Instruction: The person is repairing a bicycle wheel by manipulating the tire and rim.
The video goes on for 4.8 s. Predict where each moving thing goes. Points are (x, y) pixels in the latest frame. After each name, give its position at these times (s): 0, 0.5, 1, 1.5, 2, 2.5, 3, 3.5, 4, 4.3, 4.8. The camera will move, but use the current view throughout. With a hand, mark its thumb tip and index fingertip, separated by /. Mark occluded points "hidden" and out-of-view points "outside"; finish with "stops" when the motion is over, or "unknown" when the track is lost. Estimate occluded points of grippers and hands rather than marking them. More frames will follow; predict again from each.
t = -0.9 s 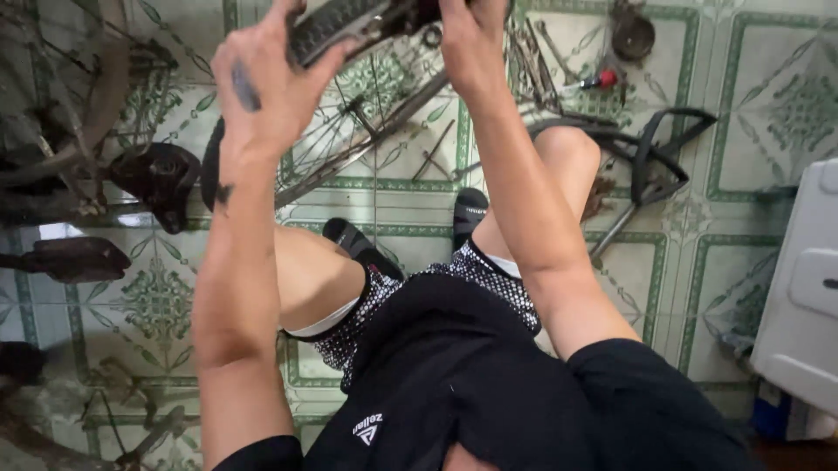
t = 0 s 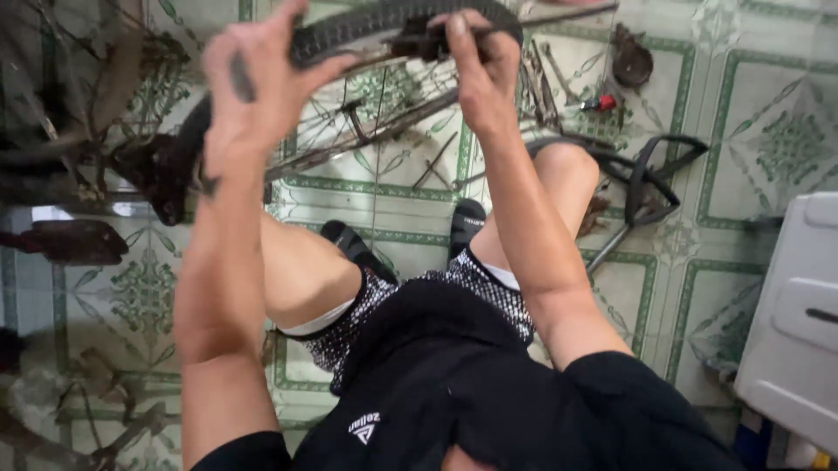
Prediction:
long metal tire lever tool: (491, 29) (496, 46) (482, 32) (468, 19) (492, 14) (483, 68) (437, 79) (427, 70) (454, 15) (480, 11) (482, 75)
left hand: (336, 65)/outside (347, 49)/(302, 5) (356, 53)/(317, 24) (342, 60)/(303, 5) (332, 59)/(288, 30) (337, 62)/(292, 34) (333, 57)/(294, 33) (336, 57)/(296, 26) (345, 52)/(299, 21) (352, 60)/(291, 17) (346, 60)/(300, 32)
right hand: (454, 22)/(434, 35) (460, 33)/(445, 32) (401, 4)/(410, 19) outside/(466, 11) (460, 6)/(442, 17) (447, 52)/(436, 38) (418, 66)/(413, 42) (394, 38)/(394, 16) outside outside/(452, 10) (444, 57)/(432, 43)

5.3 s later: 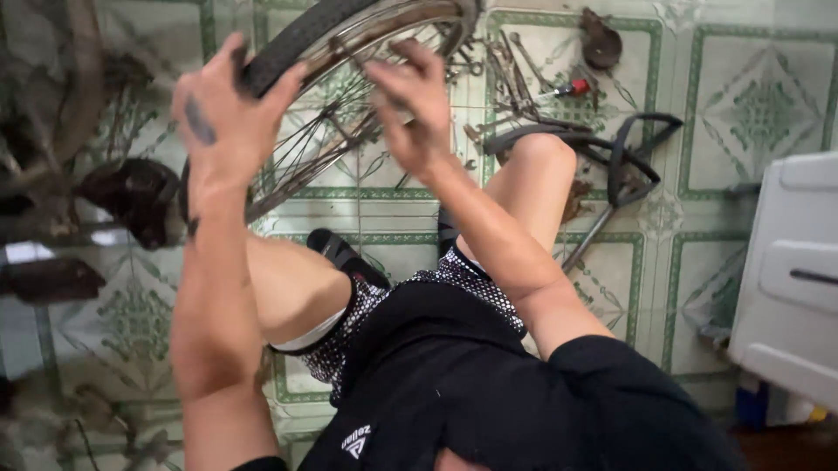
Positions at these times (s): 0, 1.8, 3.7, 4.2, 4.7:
spoked bicycle wheel with black tire: (330, 107) (332, 106) (339, 101) (327, 95) (318, 90)
long metal tire lever tool: (380, 86) hidden (493, 56) (497, 82) (494, 81)
left hand: (305, 73)/(243, 45) (317, 63)/(274, 24) (375, 104)/outside unknown

